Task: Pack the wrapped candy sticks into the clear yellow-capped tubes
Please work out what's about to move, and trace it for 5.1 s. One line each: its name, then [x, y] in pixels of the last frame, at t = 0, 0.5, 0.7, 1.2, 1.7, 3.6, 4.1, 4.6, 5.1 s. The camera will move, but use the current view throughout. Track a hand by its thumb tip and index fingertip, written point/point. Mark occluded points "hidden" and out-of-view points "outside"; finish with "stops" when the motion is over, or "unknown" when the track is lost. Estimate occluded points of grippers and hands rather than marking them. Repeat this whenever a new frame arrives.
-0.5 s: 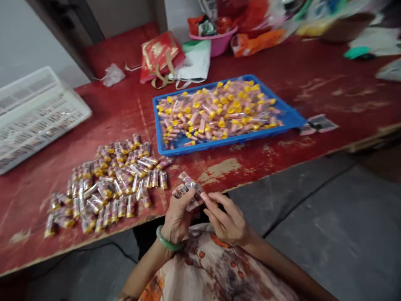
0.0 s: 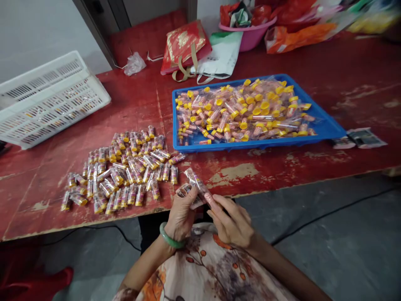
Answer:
bunch of printed plastic sleeves: [187, 195] [190, 198] [188, 197] [190, 205] [183, 203] hidden [73, 243] [141, 204] [154, 202]
yellow-capped candy tube: [202, 190] [206, 193] [202, 191] [206, 195] [201, 195] [65, 204] stops
yellow-capped candy tube: hidden hidden hidden hidden hidden hidden hidden [184, 195] [178, 210]
left hand: [198, 187]/[197, 188] [206, 196]/[206, 196] [204, 195]/[205, 195] [208, 205]/[212, 210] [198, 201]/[203, 206] unknown
right hand: [215, 215]/[209, 206] [211, 209]/[213, 204] [208, 206]/[211, 199] [207, 204]/[209, 192] [203, 209]/[199, 204] [204, 146]/[205, 147] unknown

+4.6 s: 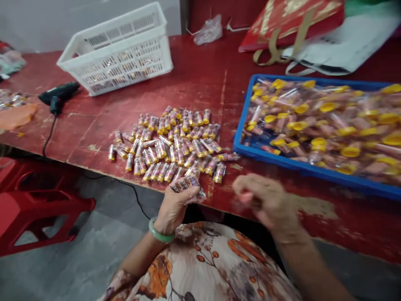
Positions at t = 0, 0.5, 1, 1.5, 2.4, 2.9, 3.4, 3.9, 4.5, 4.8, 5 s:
bunch of printed plastic sleeves: [187, 186] [201, 190] [208, 190] [209, 189] [215, 192] [219, 199] [213, 196] [170, 184] [159, 190] [187, 191] [202, 189]
yellow-capped candy tube: [243, 201] [226, 212] [250, 214] [247, 223] [233, 205] [233, 200] [226, 194] [192, 175] [179, 176] stops
left hand: [200, 188]/[197, 183] [215, 194]/[212, 190] [220, 189]/[214, 183] [224, 188]/[215, 184] [233, 195]/[224, 189] [247, 211]/[235, 201] [237, 206]/[228, 197] [178, 179]/[181, 182] [169, 184]/[170, 185] [197, 185]/[194, 183] [213, 183]/[206, 179]
right hand: [231, 185]/[229, 188] [218, 198]/[223, 208] [256, 220]/[251, 211] [255, 230]/[254, 220] [238, 225]/[246, 210] [252, 217]/[250, 212] [240, 211]/[235, 210] [200, 191]/[194, 188] [192, 189]/[194, 188] [286, 142]/[283, 143] [280, 144]/[276, 141]

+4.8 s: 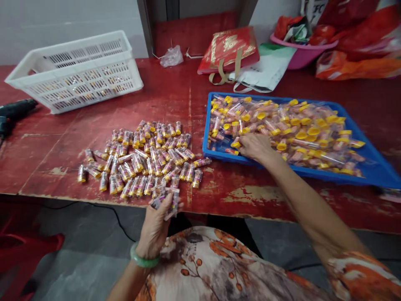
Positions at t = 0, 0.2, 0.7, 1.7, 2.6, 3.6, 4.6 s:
bunch of printed plastic sleeves: [165, 201] [179, 197] [188, 193] [229, 198] [214, 191] [211, 198] [216, 205]
yellow-capped candy tube: hidden hidden hidden [284, 228] [266, 221] [253, 222] [240, 202]
left hand: [173, 193]/[171, 192] [187, 189]/[183, 186] [199, 192]/[193, 180] [245, 199]/[234, 191] [226, 189]/[216, 183] [226, 191]/[216, 189] [240, 210]/[232, 201]
right hand: [241, 145]/[239, 146] [237, 147]/[235, 145] [239, 139]/[237, 135] [256, 201]/[251, 201] [263, 229]/[270, 223] [243, 228]/[258, 226] [243, 215]/[244, 209]

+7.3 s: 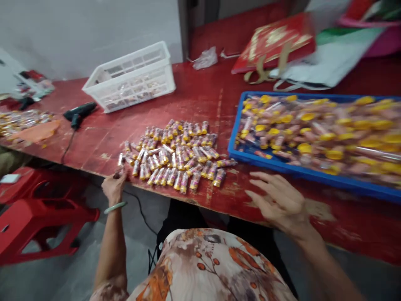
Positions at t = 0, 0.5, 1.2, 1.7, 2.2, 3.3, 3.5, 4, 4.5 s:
bunch of printed plastic sleeves: [143, 185] [119, 179] [188, 185] [184, 189] [190, 184] [194, 186] [194, 185] [194, 188] [199, 191]
yellow-capped candy tube: [153, 172] [130, 163] stops
yellow-capped candy tube: hidden hidden [232, 185] [226, 182] [229, 194] [222, 206] [218, 205] [209, 195] [214, 196]
right hand: [254, 190]/[253, 184] [263, 136]/[267, 136] [219, 180]/[224, 179] [209, 183]/[213, 176] [220, 190]/[215, 179] [222, 212]/[221, 203] [217, 211]/[215, 203] [224, 207]/[217, 199] [223, 207]/[217, 202]

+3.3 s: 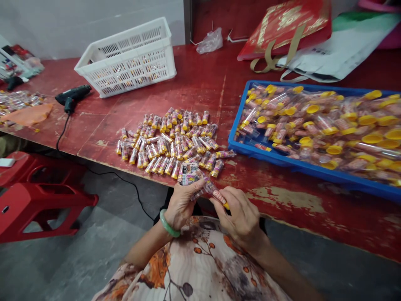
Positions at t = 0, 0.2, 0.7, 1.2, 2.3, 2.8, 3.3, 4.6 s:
bunch of printed plastic sleeves: [190, 176] [190, 175] [190, 177] [195, 180] [189, 187] [192, 186] [182, 187] [206, 182]
yellow-capped candy tube: [217, 195] [213, 194] [205, 184] [210, 185] [201, 192] [203, 190] [207, 178] hidden
left hand: [204, 179]/[199, 168] [205, 181]/[200, 170] [205, 183]/[201, 175] [211, 188]/[206, 182] [203, 192]/[199, 189] [206, 193]/[202, 189] [187, 180]/[190, 184] [216, 181]/[212, 178]
right hand: [216, 201]/[216, 192] [211, 200]/[210, 192] [218, 196]/[213, 188] [218, 196]/[213, 191] [210, 202]/[202, 192] [210, 201]/[206, 191] [211, 189]/[206, 181] [291, 154]/[297, 152]

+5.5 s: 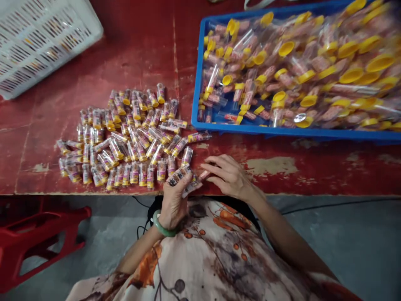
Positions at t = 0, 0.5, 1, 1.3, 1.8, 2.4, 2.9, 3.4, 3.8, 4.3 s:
bunch of printed plastic sleeves: [184, 180] [173, 183] [162, 195] [159, 193] [164, 197] [170, 199] [171, 197] [168, 203] [166, 205] [166, 211]
yellow-capped candy tube: [204, 175] [216, 198] [197, 203] [201, 203] [201, 204] [197, 214] [218, 207] [197, 209] [193, 209] [184, 208]
left hand: [191, 174]/[187, 172] [187, 178]/[179, 169] [172, 186]/[169, 176] [165, 185]/[164, 177] [171, 188]/[172, 181] [186, 197]/[184, 195] [174, 188]/[174, 184] [177, 195]/[179, 191] [175, 200]/[179, 192] [182, 208]/[184, 199]
right hand: [211, 177]/[205, 167] [220, 200]/[213, 190] [204, 206]/[196, 201] [207, 206]/[200, 202] [207, 209]/[199, 209] [192, 204]/[191, 203] [222, 202]/[216, 199] [209, 216]/[203, 217] [202, 217]/[199, 221] [198, 216]/[190, 208]

